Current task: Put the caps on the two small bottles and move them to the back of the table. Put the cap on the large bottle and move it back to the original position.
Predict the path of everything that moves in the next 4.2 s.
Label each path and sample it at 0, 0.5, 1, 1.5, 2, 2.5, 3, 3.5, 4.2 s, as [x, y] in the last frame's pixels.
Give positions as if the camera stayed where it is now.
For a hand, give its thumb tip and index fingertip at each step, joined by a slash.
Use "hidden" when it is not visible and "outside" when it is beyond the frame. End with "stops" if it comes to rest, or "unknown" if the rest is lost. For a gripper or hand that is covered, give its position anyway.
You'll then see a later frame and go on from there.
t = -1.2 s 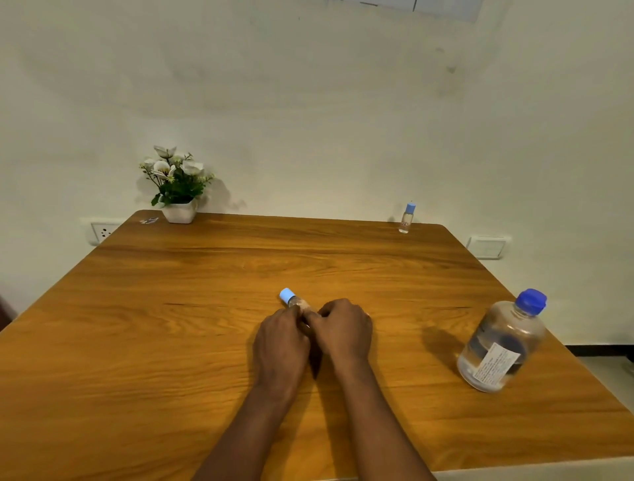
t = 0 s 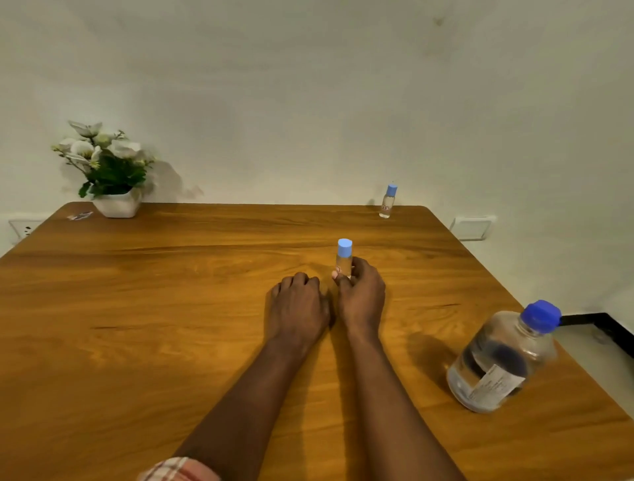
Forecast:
small clear bottle with light blue cap: [344, 262] [369, 214] [369, 198] stops
large clear bottle with dark blue cap: [500, 359] [500, 359] [500, 359] [500, 359] [500, 359] [500, 359] [500, 359] [504, 355] [407, 327]
left hand: [321, 290]/[316, 284] [349, 233]/[342, 234] [353, 217]/[347, 219] [352, 222]/[343, 229] [346, 276]/[338, 281] [362, 364]/[350, 364] [430, 421]/[404, 388] [452, 412]/[429, 384] [359, 370]/[342, 360]
right hand: [335, 273]/[343, 264] [362, 222]/[364, 223] [362, 205]/[369, 207] [361, 228]/[362, 229] [356, 277]/[362, 267] [372, 357]/[378, 336] [454, 418]/[469, 402] [454, 383]/[527, 359] [365, 355]/[410, 330]

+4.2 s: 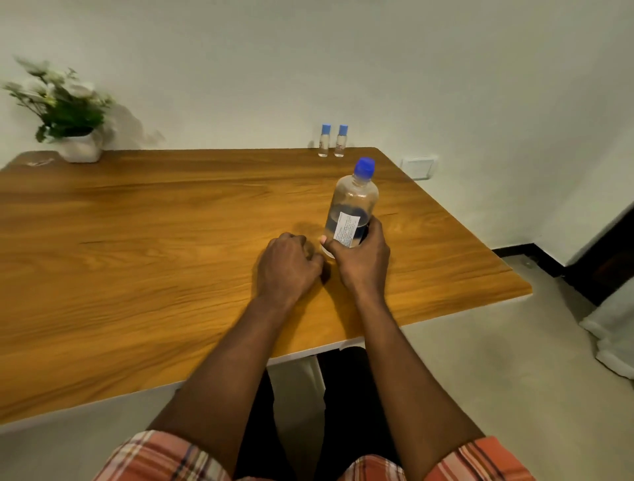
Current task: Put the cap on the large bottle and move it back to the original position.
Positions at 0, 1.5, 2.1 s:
large clear bottle with dark blue cap: [351, 210] [137, 123] [130, 120]
left hand: [317, 251]/[304, 250] [129, 157]/[125, 167] [131, 155]/[123, 160]
right hand: [320, 237]/[355, 218] [122, 148]/[149, 130] [126, 153]/[152, 131]

